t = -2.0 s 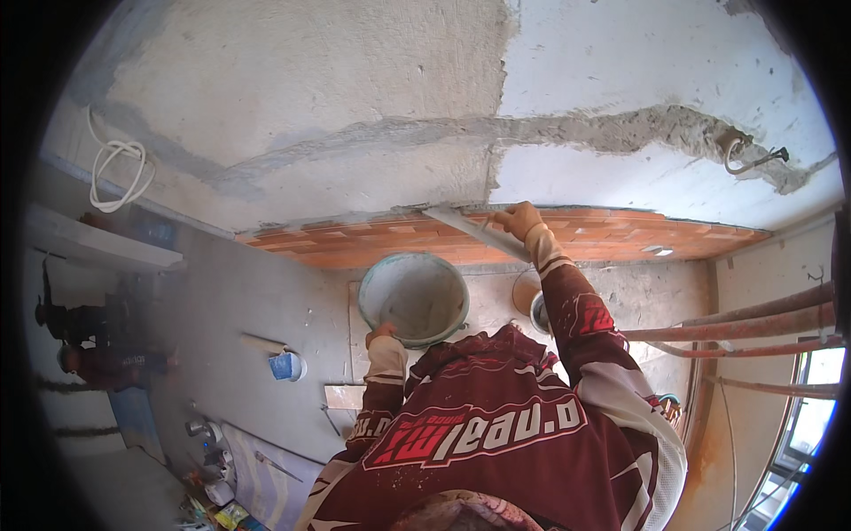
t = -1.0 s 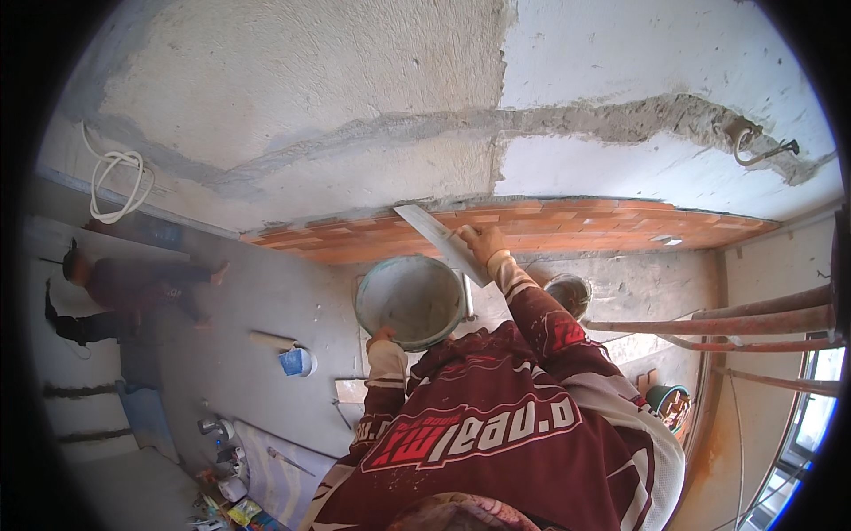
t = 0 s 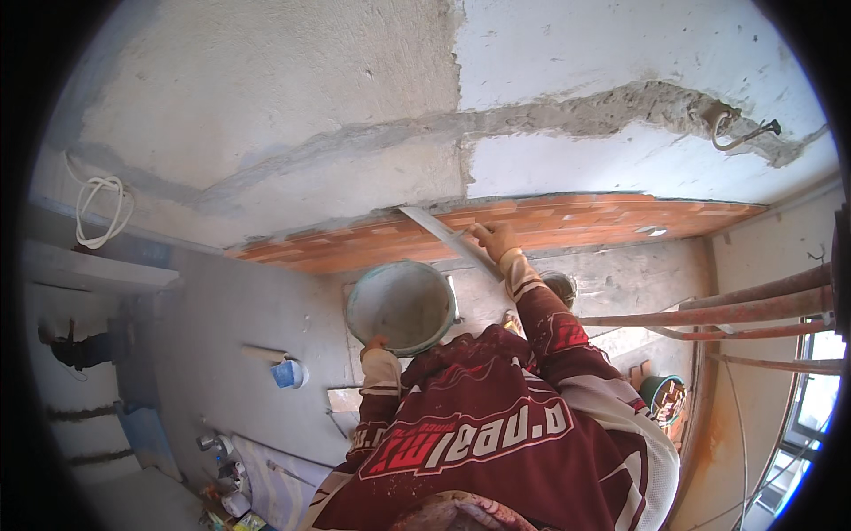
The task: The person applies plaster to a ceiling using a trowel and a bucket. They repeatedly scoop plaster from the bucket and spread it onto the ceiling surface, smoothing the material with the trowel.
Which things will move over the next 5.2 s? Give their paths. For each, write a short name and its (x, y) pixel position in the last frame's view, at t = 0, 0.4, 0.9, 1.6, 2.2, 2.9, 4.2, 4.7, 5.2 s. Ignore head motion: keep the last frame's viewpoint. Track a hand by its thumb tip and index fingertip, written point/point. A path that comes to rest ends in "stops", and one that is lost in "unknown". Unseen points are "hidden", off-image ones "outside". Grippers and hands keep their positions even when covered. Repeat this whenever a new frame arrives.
green plaster bucket: (400, 308) (404, 309) (417, 299) (428, 286) (415, 295) (393, 320) (410, 304) (389, 315) (394, 314)
rectangular plastering trowel: (452, 240) (505, 233) (497, 276) (457, 282) (460, 236) (453, 239) (499, 250) (422, 253) (500, 241)
left hand: (380, 337)/(384, 343) (384, 338)/(387, 344) (395, 333)/(388, 333) (402, 312)/(390, 310) (395, 323)/(392, 329) (376, 351)/(380, 356) (388, 336)/(391, 340) (369, 346)/(373, 349) (374, 343)/(378, 350)
right hand: (472, 228)/(476, 232) (529, 220)/(532, 226) (517, 257)/(519, 255) (474, 276)/(482, 259) (478, 220)/(487, 216) (472, 224)/(478, 227) (523, 240)/(526, 244) (440, 245)/(450, 243) (526, 235)/(529, 239)

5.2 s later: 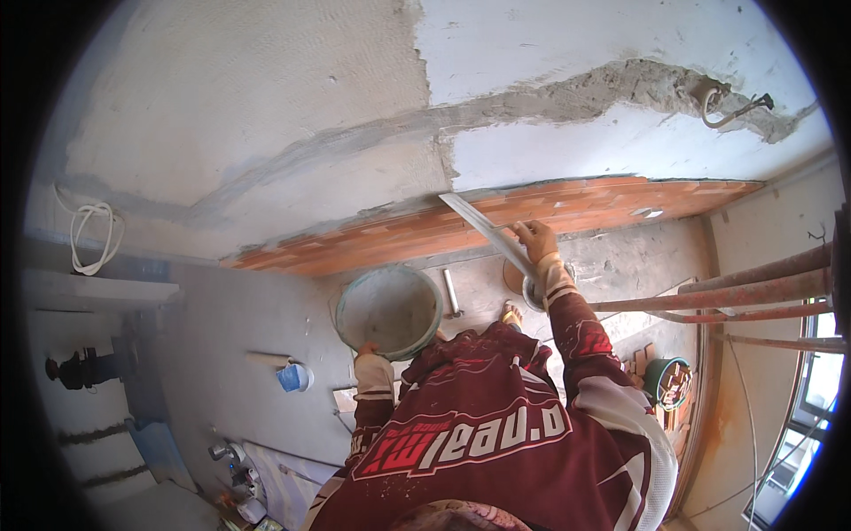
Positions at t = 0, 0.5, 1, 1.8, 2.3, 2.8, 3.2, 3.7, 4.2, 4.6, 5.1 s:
green plaster bucket: (390, 312) (422, 298) (481, 287) (496, 307) (505, 296) (518, 262) (515, 258) (505, 259) (492, 273) (472, 302) (474, 299)
rectangular plastering trowel: (489, 234) (554, 226) (527, 298) (510, 296) (524, 298) (560, 266) (560, 258) (556, 255) (541, 221) (541, 210) (553, 207)
left hand: (371, 342)/(376, 348) (401, 332)/(401, 338) (453, 315)/(440, 316) (465, 319)/(454, 313) (469, 314)/(457, 308) (497, 295)/(485, 296) (497, 288)/(482, 289) (487, 289)/(473, 291) (475, 305)/(473, 313) (460, 332)/(458, 338) (464, 333)/(463, 340)
right hand: (516, 225)/(519, 229) (578, 216)/(579, 220) (536, 284)/(540, 276) (519, 302)/(522, 287) (544, 304)/(549, 287) (586, 271)/(589, 255) (585, 259)/(588, 244) (584, 257)/(586, 242) (564, 215)/(568, 207) (558, 194)/(559, 196) (571, 191)/(574, 197)

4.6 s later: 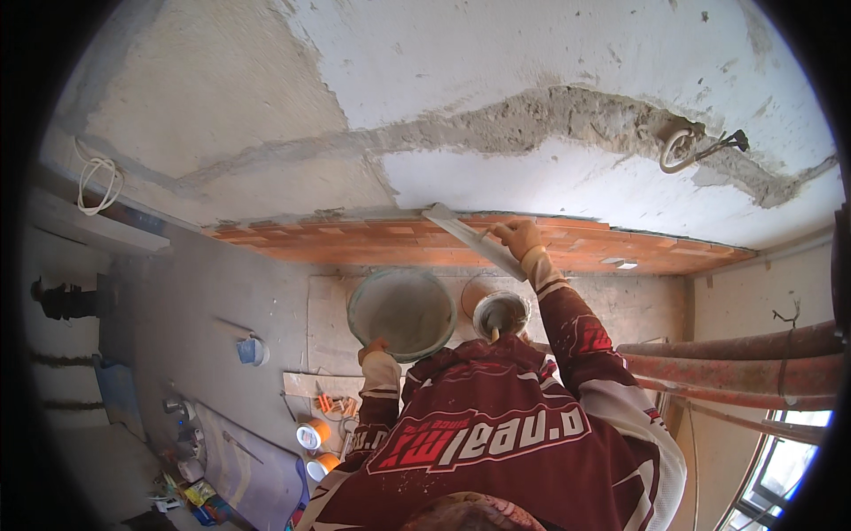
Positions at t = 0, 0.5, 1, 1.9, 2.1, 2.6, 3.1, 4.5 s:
green plaster bucket: (402, 315) (405, 313) (415, 307) (410, 311) (410, 313) (405, 315) (410, 314) (448, 300)
rectangular plastering trowel: (476, 239) (490, 239) (507, 238) (547, 244) (524, 253) (452, 254) (507, 251) (464, 290)
left hand: (383, 340)/(382, 346) (387, 342)/(387, 349) (392, 336)/(392, 341) (388, 340)/(388, 346) (389, 341)/(390, 348) (386, 346)/(386, 352) (389, 342)/(391, 347) (417, 317)/(402, 318)
right hand: (494, 226)/(500, 229) (511, 225)/(516, 232) (527, 222)/(532, 230) (570, 232)/(571, 242) (550, 239)/(547, 246) (474, 246)/(477, 247) (531, 241)/(531, 245) (471, 292)/(477, 278)

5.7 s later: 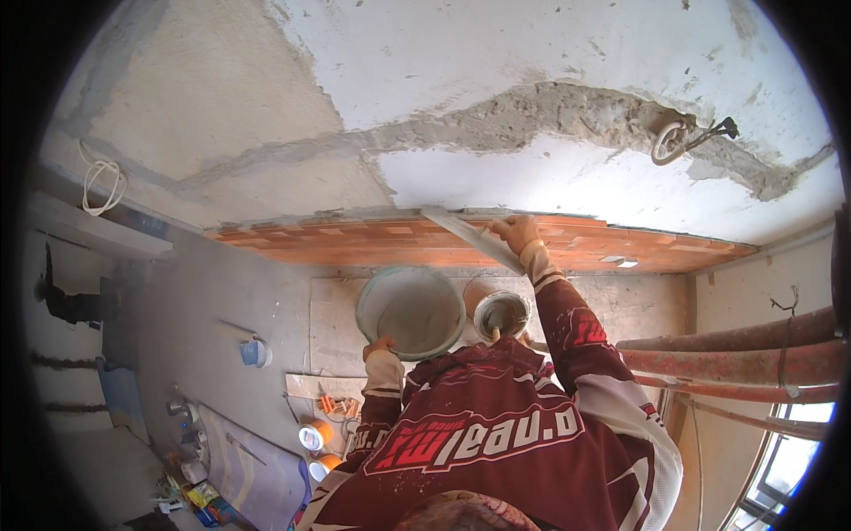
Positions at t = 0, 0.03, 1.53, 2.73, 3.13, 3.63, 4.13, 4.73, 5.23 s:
green plaster bucket: (411, 312) (408, 314) (402, 319) (433, 295) (430, 286) (408, 310) (397, 326) stops
rectangular plastering trowel: (475, 238) (474, 238) (481, 240) (453, 287) (463, 276) (476, 240) (480, 240) (441, 251) (497, 246)
left hand: (390, 339)/(388, 345) (389, 341)/(387, 347) (384, 350)/(386, 355) (404, 315)/(389, 315) (405, 312)/(395, 313) (388, 339)/(382, 344) (381, 353)/(380, 358) stops
right hand: (492, 225)/(500, 227) (492, 225)/(499, 227) (501, 230)/(504, 234) (466, 287)/(472, 271) (486, 276)/(496, 260) (492, 226)/(499, 228) (499, 222)/(507, 229) (459, 237)/(465, 244) (520, 236)/(522, 240)

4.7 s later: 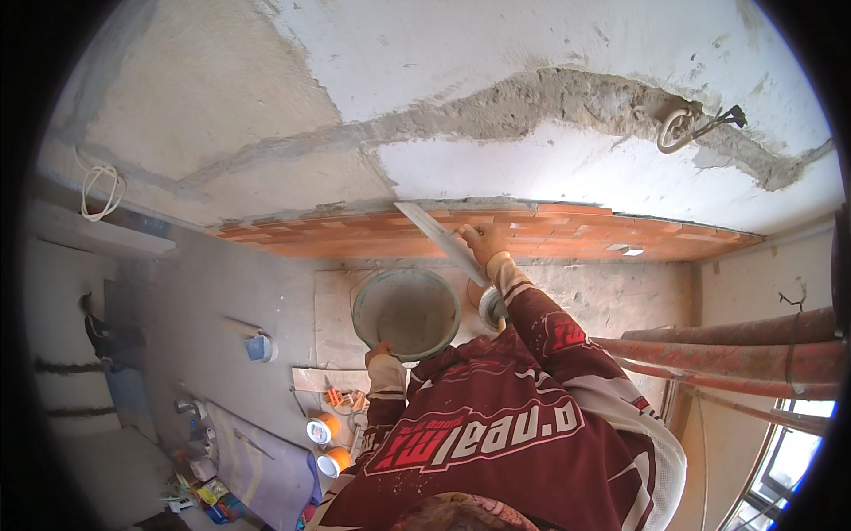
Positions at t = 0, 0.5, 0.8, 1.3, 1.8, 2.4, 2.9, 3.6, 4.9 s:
green plaster bucket: (406, 313) (406, 314) (410, 313) (412, 309) (432, 292) (445, 292) (434, 279) (419, 291) (416, 306)
rectangular plastering trowel: (444, 242) (501, 236) (536, 237) (556, 242) (481, 296) (463, 279) (467, 279) (470, 232) (517, 236)
left hand: (387, 344)/(389, 350) (389, 343)/(390, 349) (391, 342)/(391, 349) (389, 338)/(388, 343) (404, 317)/(392, 315) (414, 308)/(399, 309) (405, 303)/(394, 299) (396, 319)/(390, 324) (395, 333)/(395, 340)
right hand: (462, 228)/(469, 234) (524, 226)/(527, 230) (559, 229)/(562, 235) (581, 237)/(584, 243) (496, 281)/(505, 274) (466, 278)/(476, 265) (486, 281)/(493, 264) (488, 224)/(499, 219) (535, 228)/(541, 228)

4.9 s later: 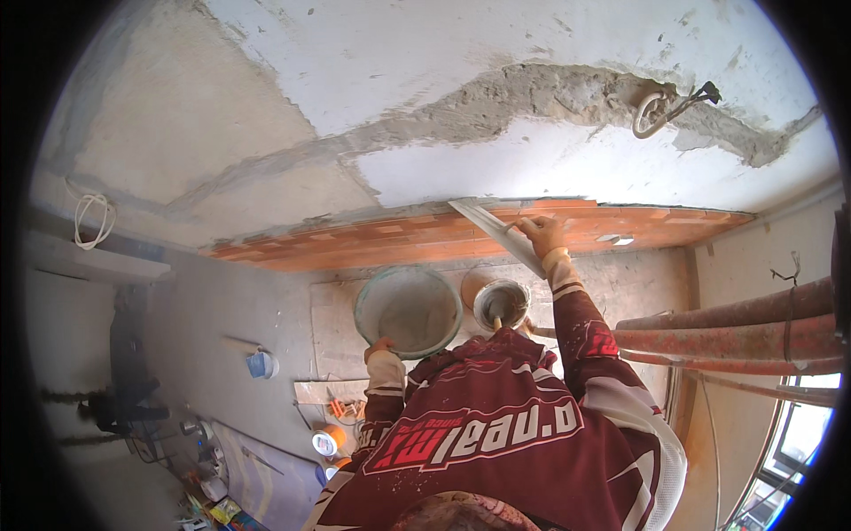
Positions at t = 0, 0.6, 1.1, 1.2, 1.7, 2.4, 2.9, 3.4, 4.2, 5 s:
rectangular plastering trowel: (501, 235) (532, 235) (476, 251) (447, 256) (432, 247) (498, 237) (534, 242) (427, 251) (507, 256) (469, 243)
right hand: (519, 225)/(526, 225) (553, 221)/(558, 230) (499, 243)/(505, 241) (470, 247)/(478, 241) (451, 236)/(462, 233) (524, 230)/(526, 233) (557, 241)/(558, 242) (448, 245)/(457, 239) (530, 248)/(533, 247) (497, 238)/(500, 241)

